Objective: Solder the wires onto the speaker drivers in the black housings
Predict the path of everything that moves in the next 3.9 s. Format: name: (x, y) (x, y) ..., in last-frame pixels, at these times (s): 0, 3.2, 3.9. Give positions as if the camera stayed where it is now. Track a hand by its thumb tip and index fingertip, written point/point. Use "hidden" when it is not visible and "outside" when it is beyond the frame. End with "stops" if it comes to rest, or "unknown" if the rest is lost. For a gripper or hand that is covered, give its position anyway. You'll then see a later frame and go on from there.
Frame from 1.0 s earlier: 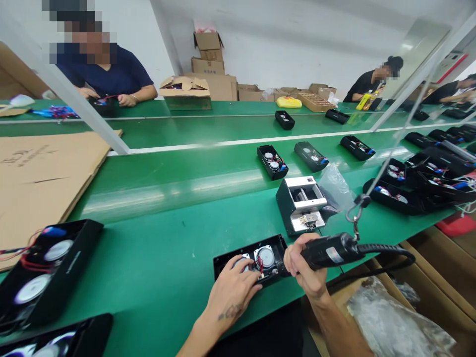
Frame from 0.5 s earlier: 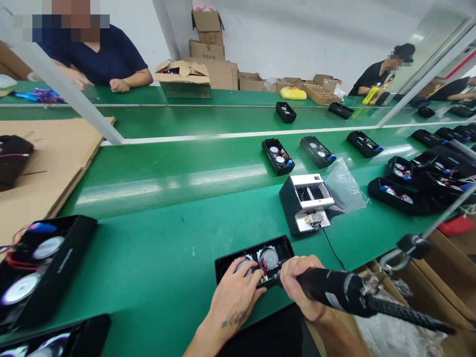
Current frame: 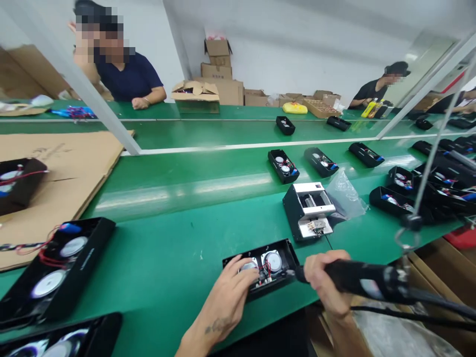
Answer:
black electric screwdriver: (353, 279) (317, 224) (317, 224)
black speaker housing: (262, 268) (223, 177) (223, 177)
black speaker housing: (65, 340) (251, 276) (254, 276)
right hand: (328, 263)/(337, 259) (252, 265)/(253, 265) (262, 287)/(251, 291)

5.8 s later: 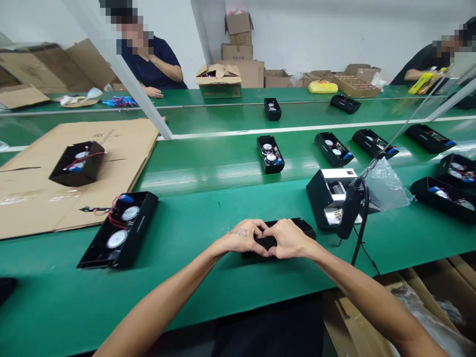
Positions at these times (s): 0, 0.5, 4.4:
black electric screwdriver: (350, 208) (350, 208) (390, 202)
left hand: (269, 256)/(254, 249) (268, 257)/(257, 250) (292, 264)/(292, 256)
right hand: (270, 251)/(262, 242) (272, 252)/(263, 243) (359, 200)/(366, 195)

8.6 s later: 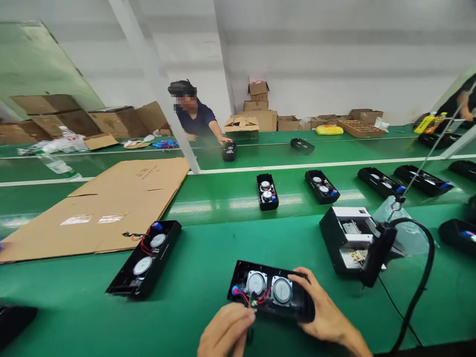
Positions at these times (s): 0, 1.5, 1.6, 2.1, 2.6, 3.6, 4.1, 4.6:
black electric screwdriver: (378, 255) (378, 255) (378, 255) (378, 255) (378, 255) (381, 248) (400, 264) (402, 240)
black speaker housing: (271, 292) (296, 297) (296, 297) (296, 295) (297, 283) (295, 291) (296, 288) (297, 284)
left hand: (237, 323)/(251, 315) (275, 322)/(281, 313) (276, 321)/(281, 316) (279, 316)/(286, 310) (285, 314)/(282, 299) (277, 304)/(284, 308) unknown
right hand: (305, 323)/(288, 281) (308, 322)/(294, 327) (307, 326)/(291, 327) (299, 329)/(286, 320) (297, 299)/(287, 297) (364, 262)/(380, 248) (391, 259)/(388, 256) (370, 235)/(380, 232)

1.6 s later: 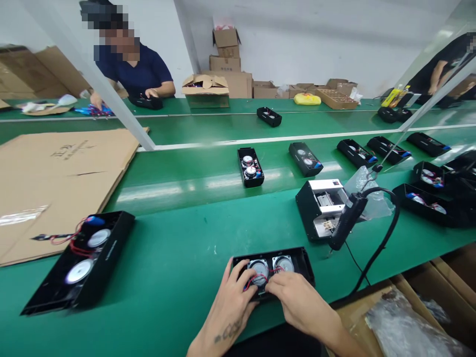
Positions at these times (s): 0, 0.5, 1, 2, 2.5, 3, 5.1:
black electric screwdriver: (347, 222) (347, 222) (347, 222) (350, 219) (364, 230) (368, 209) (384, 249)
black speaker housing: (271, 272) (272, 270) (272, 260) (271, 266) (271, 263) (272, 259) hidden
left hand: (252, 296)/(257, 292) (255, 292)/(262, 285) (260, 290)/(257, 278) (253, 281)/(260, 284) unknown
right hand: (281, 297)/(267, 300) (274, 300)/(261, 295) (272, 276)/(263, 275) (336, 234)/(351, 220) (359, 228)/(355, 225) (343, 208)/(350, 204) (365, 241)/(361, 234)

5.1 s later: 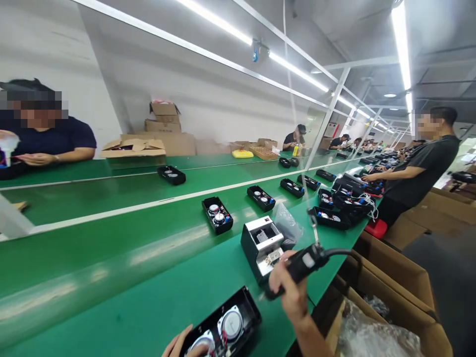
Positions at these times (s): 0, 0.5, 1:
black electric screwdriver: (299, 268) (295, 237) (306, 263)
right hand: (279, 267)/(280, 262) (279, 234)/(284, 236) (286, 265)/(287, 257)

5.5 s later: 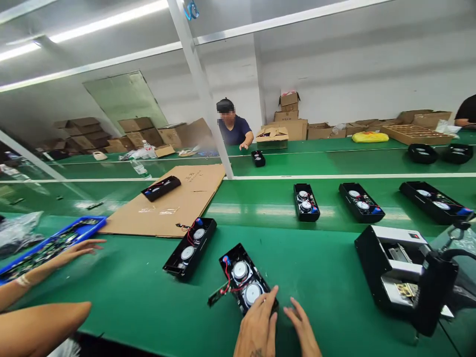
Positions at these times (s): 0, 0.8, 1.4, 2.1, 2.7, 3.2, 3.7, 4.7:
black speaker housing: (245, 282) (324, 320) (325, 319) (323, 321) (322, 315) (326, 303) stops
left hand: (268, 313)/(275, 289) (285, 318)/(289, 315) (293, 319)/(307, 328) (303, 343)/(308, 338) (302, 337)/(312, 333) (308, 327)/(312, 319) (314, 321)/(298, 303) (315, 323)/(300, 305)
right hand: (284, 332)/(280, 315) outside/(356, 326) (338, 322)/(337, 317) (335, 350)/(321, 353) outside/(321, 353) (320, 335)/(314, 321) (318, 321)/(311, 300) (318, 319)/(309, 299)

